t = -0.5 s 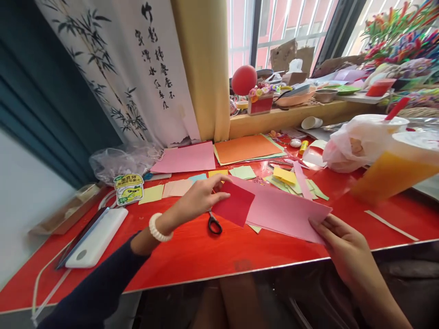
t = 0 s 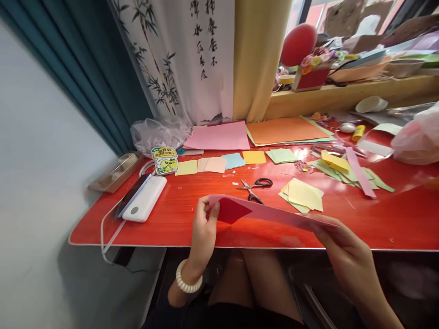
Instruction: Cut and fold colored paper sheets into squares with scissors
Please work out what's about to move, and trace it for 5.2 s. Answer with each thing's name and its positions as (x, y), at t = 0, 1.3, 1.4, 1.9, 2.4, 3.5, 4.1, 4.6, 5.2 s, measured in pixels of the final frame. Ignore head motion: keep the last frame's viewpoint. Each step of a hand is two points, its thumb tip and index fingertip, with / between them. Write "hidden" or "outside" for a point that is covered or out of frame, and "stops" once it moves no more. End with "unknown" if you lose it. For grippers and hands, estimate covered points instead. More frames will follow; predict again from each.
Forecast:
red paper square: (232, 211) (235, 216) (234, 215) (234, 216) (230, 213) (223, 218) stops
wide pink paper strip: (271, 213) (273, 215) (273, 214) (272, 215) (269, 212) (261, 216) stops
left hand: (217, 203)/(218, 203) (226, 215)/(226, 216) (225, 215)/(226, 219) (227, 217)/(226, 217) (227, 213)/(229, 208) (214, 220)/(217, 222) stops
right hand: (311, 227)/(305, 220) (309, 220)/(308, 217) (309, 220)/(307, 216) (309, 221)/(307, 216) (310, 209)/(315, 209) (303, 218)/(301, 213) (301, 220)/(298, 215) (300, 221)/(298, 218) (300, 220)/(299, 220)

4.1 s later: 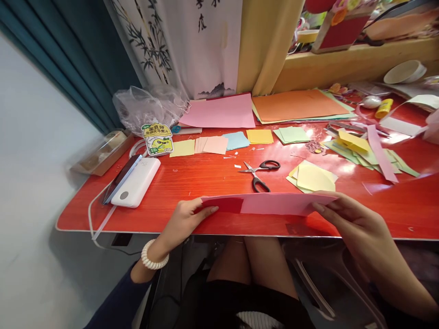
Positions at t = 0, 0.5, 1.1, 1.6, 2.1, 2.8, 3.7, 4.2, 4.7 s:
red paper square: (223, 205) (224, 205) (223, 202) (209, 196) (214, 203) (221, 201) (213, 208) stops
wide pink paper strip: (268, 204) (268, 204) (267, 202) (249, 184) (261, 188) (275, 189) (255, 201) stops
left hand: (216, 208)/(218, 207) (218, 208)/(219, 209) (218, 206)/(218, 205) (208, 202)/(208, 202) (212, 209)/(214, 211) (216, 209)/(217, 210) (211, 213)/(208, 204) (211, 211)/(211, 198) (212, 212)/(213, 207)
right hand: (315, 208)/(310, 202) (313, 209)/(310, 205) (314, 207)/(311, 207) (317, 162)/(308, 162) (241, 216)/(241, 221) (270, 201)/(260, 192) (286, 206)/(282, 195) (285, 200)/(284, 200) (283, 201)/(281, 197)

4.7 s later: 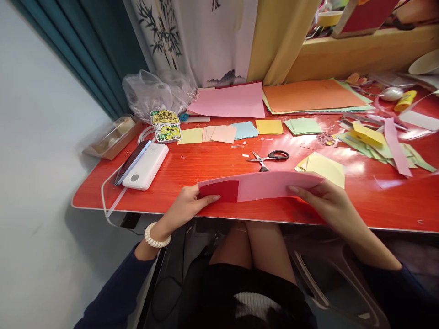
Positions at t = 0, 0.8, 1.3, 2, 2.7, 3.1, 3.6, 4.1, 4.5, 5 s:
wide pink paper strip: (261, 186) (262, 188) (262, 181) (267, 177) (264, 183) (263, 190) stops
left hand: (220, 196)/(221, 192) (217, 198)/(220, 194) (220, 194)/(212, 199) (225, 195)/(215, 202) (221, 197)/(221, 194) (220, 203)/(222, 198) (220, 202)/(219, 203) (223, 203)/(214, 211) (223, 203)/(218, 207) (223, 204)/(220, 206)
right hand: (291, 188)/(289, 186) (294, 190)/(292, 173) (296, 179)/(292, 166) (302, 169)/(303, 169) (298, 181)/(296, 178) (297, 191)/(294, 188) (297, 191)/(294, 191) (300, 186)/(307, 191) stops

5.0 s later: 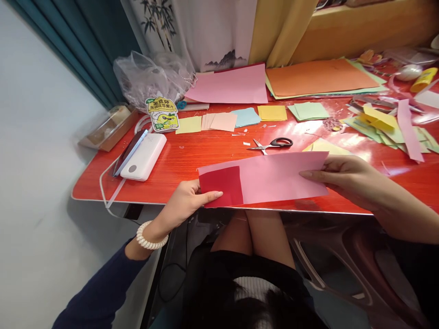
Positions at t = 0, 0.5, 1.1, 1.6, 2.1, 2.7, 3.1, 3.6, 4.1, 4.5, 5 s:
red paper square: (222, 186) (207, 178) (168, 162) (182, 154) (218, 167) (215, 170) (213, 171) (214, 173) (214, 176) (216, 176) (219, 179)
wide pink paper strip: (264, 178) (250, 166) (204, 137) (232, 108) (271, 133) (266, 136) (262, 136) (259, 138) (254, 147) (255, 149) (256, 154)
black-handled scissors: (270, 145) (267, 150) (265, 154) (246, 211) (261, 201) (254, 203) (250, 203) stops
left hand: (222, 192)/(219, 195) (211, 183)/(207, 181) (176, 166)/(173, 160) (186, 161)/(186, 154) (222, 174)/(219, 169) (219, 176)/(218, 174) (219, 178)/(216, 179) (220, 180)/(218, 182) (219, 180)/(218, 178) (221, 181)/(221, 180) (224, 183)/(225, 189)
right hand: (301, 174)/(312, 178) (320, 147)/(308, 149) (271, 161)/(272, 157) (265, 247)/(240, 208) (266, 224)/(245, 201) (261, 224)/(246, 210) (254, 219)/(263, 223) (248, 216)/(248, 213) (243, 216)/(245, 212) (242, 215)/(246, 216) (243, 215)/(246, 216)

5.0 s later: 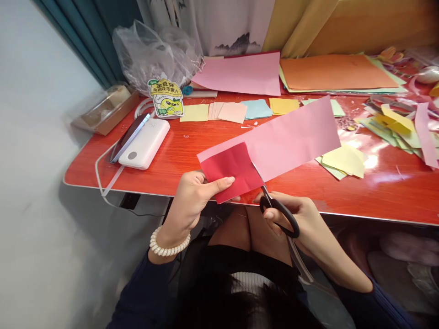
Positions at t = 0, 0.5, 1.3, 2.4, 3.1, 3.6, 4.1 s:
red paper square: (232, 172) (233, 175) (228, 189) (224, 193) (224, 189) stops
wide pink paper strip: (278, 146) (262, 152) (261, 162) (255, 161) (258, 157) (252, 158) (254, 159)
black-handled scissors: (272, 202) (270, 201) (266, 204) (259, 203) (256, 196) stops
left hand: (238, 177)/(236, 183) (238, 182)/(238, 190) (232, 194)/(237, 191) (226, 199)/(233, 192) (228, 194)/(232, 197) (228, 194)/(233, 191) (229, 194)/(234, 194)
right hand: (256, 213)/(257, 213) (255, 211)/(256, 209) (255, 214)/(254, 221) (245, 209)/(249, 225) (243, 201)/(253, 216) (235, 206)/(254, 216) (238, 201)/(255, 216)

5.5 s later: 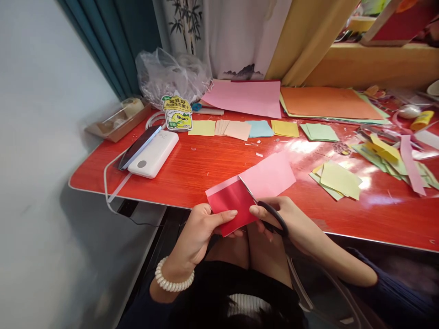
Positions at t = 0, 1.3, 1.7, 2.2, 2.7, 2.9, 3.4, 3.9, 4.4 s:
red paper square: (232, 207) (218, 221) (234, 221) (256, 168) (270, 175) (273, 175) (254, 164) (261, 171) (266, 172)
wide pink paper strip: (268, 176) (270, 202) stops
black-handled scissors: (261, 207) (273, 198) (277, 198) (309, 174) (333, 181) (336, 185) (309, 217) (315, 213) (314, 213)
left hand: (240, 212)/(244, 214) (218, 227)/(211, 227) (233, 222)/(227, 223) (257, 181)/(251, 172) (285, 185)/(280, 183) (290, 186)/(283, 184) (269, 175)/(268, 184) (279, 180)/(279, 191) (280, 182)/(284, 194)
right hand: (245, 209)/(261, 228) (256, 207)/(252, 197) (255, 219)/(269, 207) (279, 182)/(293, 178) (297, 189)/(312, 186) (303, 185)/(312, 187) (298, 231)/(278, 213) (300, 227)/(282, 212) (297, 225)/(292, 223)

